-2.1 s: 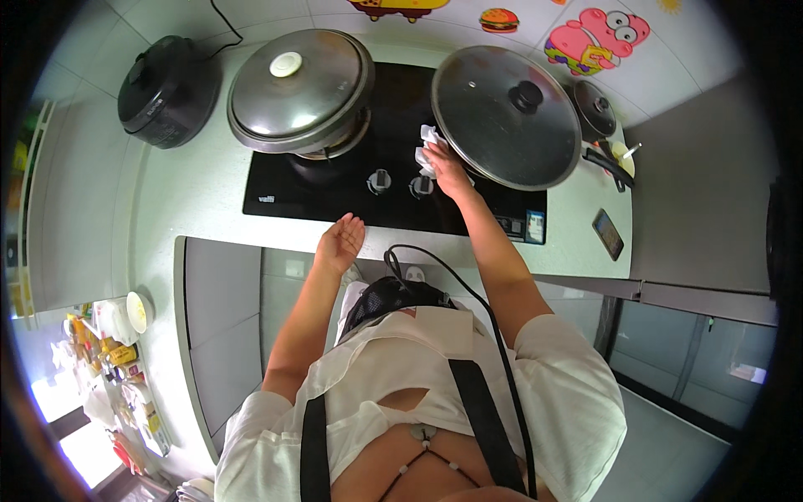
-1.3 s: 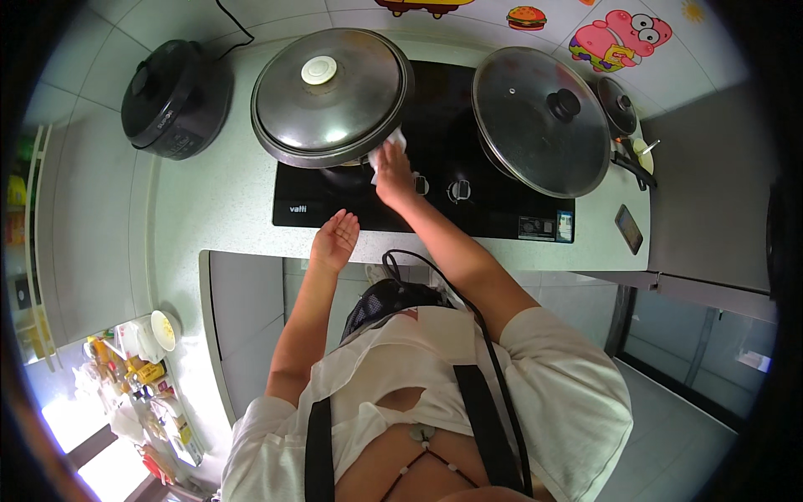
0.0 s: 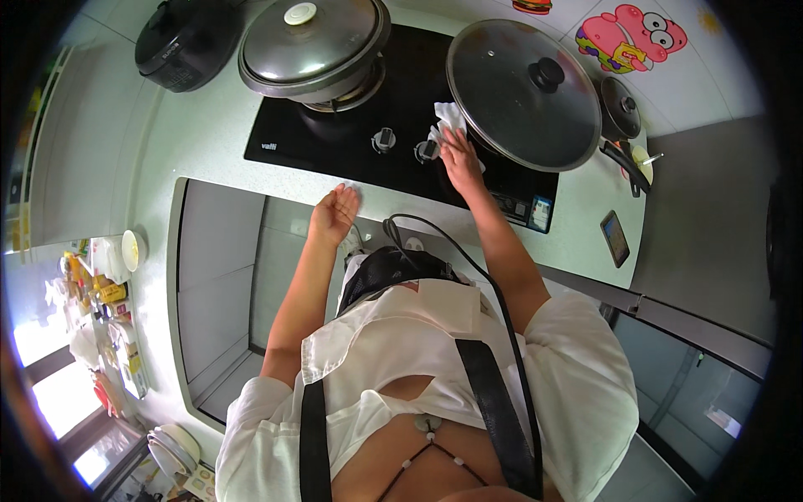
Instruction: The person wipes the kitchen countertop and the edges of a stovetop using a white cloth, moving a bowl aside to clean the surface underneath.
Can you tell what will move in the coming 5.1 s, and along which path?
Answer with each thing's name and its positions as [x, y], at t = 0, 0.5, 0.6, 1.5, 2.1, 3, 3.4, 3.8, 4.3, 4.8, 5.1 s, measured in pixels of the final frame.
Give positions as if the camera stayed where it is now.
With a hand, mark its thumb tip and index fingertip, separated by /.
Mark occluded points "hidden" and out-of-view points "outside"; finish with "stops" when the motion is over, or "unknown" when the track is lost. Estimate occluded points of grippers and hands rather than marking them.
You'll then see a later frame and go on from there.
white cloth: [448, 123] [369, 170] [349, 192] [564, 241] [456, 211] [595, 258] [570, 222] [557, 153] [579, 165] [618, 188] [632, 216]
left hand: [332, 191]/[340, 186] [336, 221]/[343, 214] [334, 224]/[341, 217] [379, 271]/[384, 265] [403, 284]/[409, 278] [488, 258]/[494, 255] [498, 249]/[504, 245] [517, 221]/[524, 218] [519, 213]/[527, 211] [530, 219]/[538, 216] [539, 225]/[547, 223]
right hand: [441, 150]/[438, 142] [379, 196]/[366, 181] [367, 211]/[353, 204] [566, 254]/[567, 236] [467, 234]/[454, 229] [592, 278]/[589, 268] [558, 246]/[555, 231] [548, 171]/[546, 155] [577, 173]/[576, 158] [614, 205]/[614, 190] [621, 229]/[627, 217]

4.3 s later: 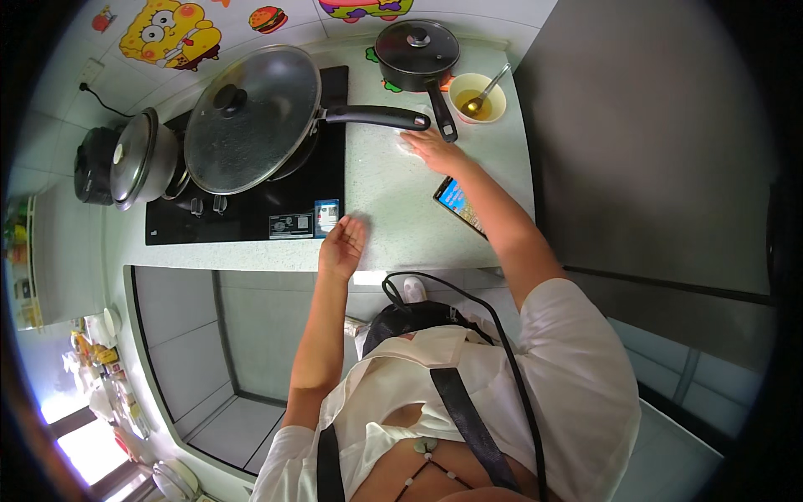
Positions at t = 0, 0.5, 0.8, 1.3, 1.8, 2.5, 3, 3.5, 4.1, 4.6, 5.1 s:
white cloth: [410, 139] [489, 140] [525, 165] [532, 236] [489, 248] [256, 240] [210, 264] [219, 261] [243, 262] [241, 267] [291, 266]
left hand: [338, 223]/[346, 218] [356, 224]/[363, 218] [369, 226]/[378, 221] [362, 248]/[371, 244] [310, 275]/[316, 271] [222, 335]/[223, 329] [211, 344]/[209, 337] [191, 330]/[191, 323] unknown
right hand: [413, 149]/[402, 134] [491, 163]/[484, 145] [515, 188]/[518, 170] [529, 250]/[534, 235] [470, 263]/[473, 245] [273, 262]/[250, 260] [226, 269]/[219, 272] [236, 270]/[236, 271] [260, 268]/[252, 273] [256, 270]/[243, 277] [281, 252]/[264, 252]

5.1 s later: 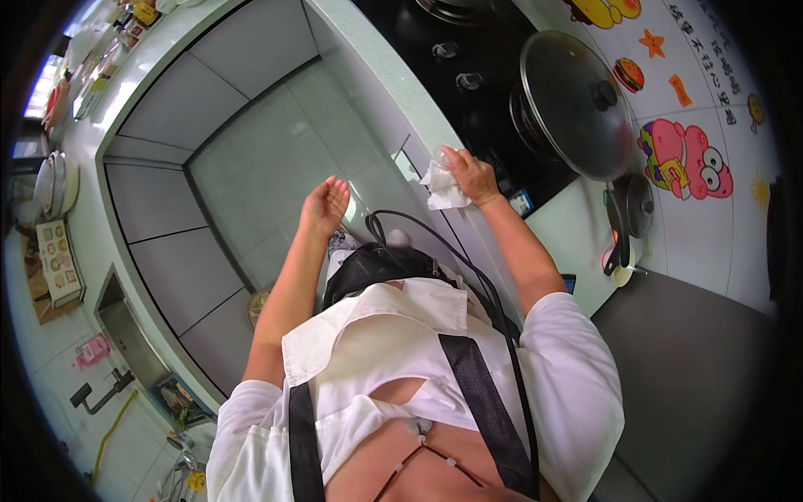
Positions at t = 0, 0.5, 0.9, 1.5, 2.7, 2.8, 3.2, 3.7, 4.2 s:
white cloth: [443, 182] [466, 153] [450, 158] [450, 158] [393, 83] [392, 83] [400, 90] [333, 19] [302, 3]
left hand: [324, 181]/[333, 176] [351, 175]/[362, 171] [343, 178]/[353, 173] [334, 168]/[344, 164] [260, 101]/[268, 98] [253, 95]/[262, 91] [248, 66]/[255, 63] [268, 71]/[273, 70] [315, 86]/[321, 85]
right hand: [448, 163]/[444, 148] [469, 122]/[473, 112] [460, 143]/[465, 132] [446, 185]/[454, 157] [398, 109]/[397, 98] [395, 120]/[393, 106] [403, 111]/[402, 103] [332, 23]/[337, 13] outside

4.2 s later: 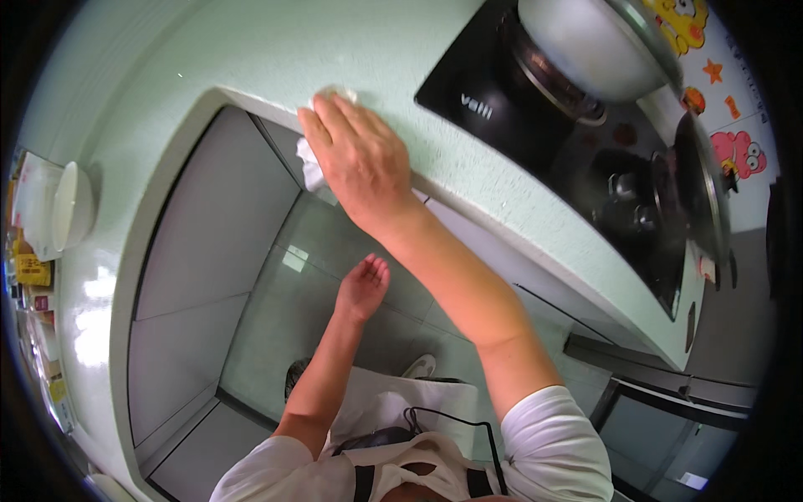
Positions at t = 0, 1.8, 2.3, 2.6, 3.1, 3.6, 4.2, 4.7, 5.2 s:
white cloth: [314, 151] [612, 305] [592, 245] [584, 277] [548, 257] [544, 279] [585, 319] [609, 270] [599, 270]
left hand: [362, 259]/[370, 254] [418, 254]/[427, 254] [464, 175]/[469, 199] [503, 171]/[474, 180] [507, 172]/[474, 184] [507, 174]/[472, 187] [505, 168]/[470, 185] stops
right hand: [328, 129]/[322, 112] [631, 303]/[639, 300] [582, 247]/[587, 254] [584, 276]/[591, 278] [564, 250]/[568, 249] [571, 256]/[578, 260] [612, 303]/[624, 310] [574, 271]/[579, 273] [598, 285]/[608, 285]

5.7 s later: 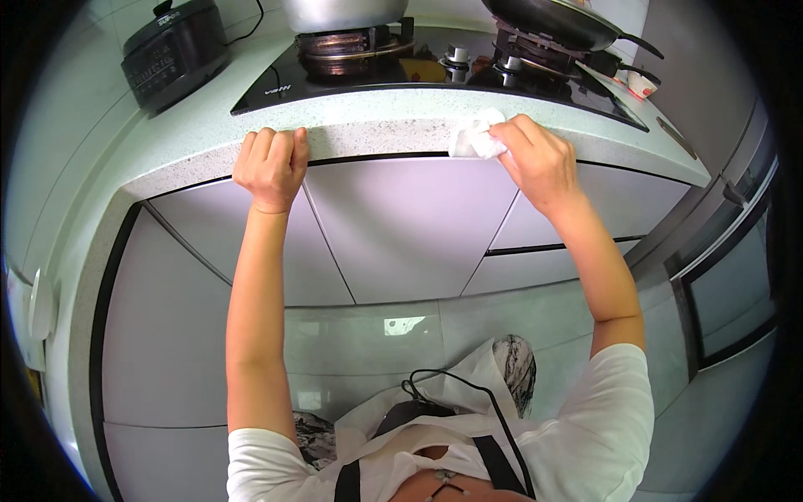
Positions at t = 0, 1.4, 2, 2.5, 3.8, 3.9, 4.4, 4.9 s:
white cloth: [477, 137] [479, 151] [413, 133] [500, 142] [340, 98] [369, 100] [598, 123] [544, 132]
left hand: [301, 122]/[287, 150] [303, 124]/[292, 148] [309, 121]/[292, 148] [301, 118]/[291, 147] [276, 78]/[266, 108] [275, 78]/[264, 109] [266, 82]/[256, 112] [358, 67]/[341, 100]
right hand: [505, 143]/[498, 130] [483, 154]/[494, 134] [422, 130]/[424, 125] [508, 138]/[510, 128] [343, 107]/[362, 106] [382, 100]/[394, 99] [594, 118]/[597, 121] [540, 115]/[555, 112]

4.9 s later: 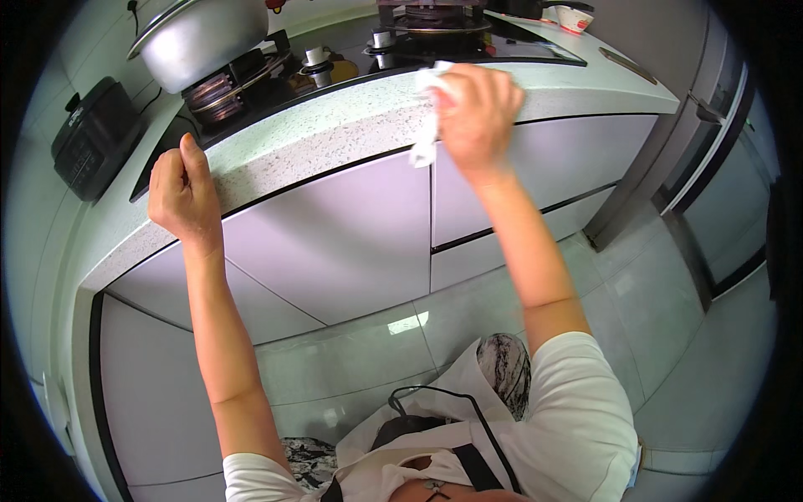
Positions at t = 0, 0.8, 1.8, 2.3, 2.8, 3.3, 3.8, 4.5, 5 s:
white cloth: [428, 110] [351, 117] [545, 105] [578, 115] [577, 125] [429, 128] [355, 143] [267, 179] [323, 148]
left hand: [193, 132]/[192, 169] [213, 124]/[207, 161] [213, 121]/[204, 158] [207, 125]/[202, 163] [205, 125]/[201, 163] [206, 126]/[202, 163] [126, 184]/[144, 211] stops
right hand: [419, 92]/[434, 83] [360, 108]/[365, 105] [548, 96]/[563, 98] [584, 103]/[591, 109] [575, 109]/[584, 110] [453, 135]/[452, 122] [349, 145]/[361, 136] [268, 170]/[268, 170] [327, 157]/[330, 160]

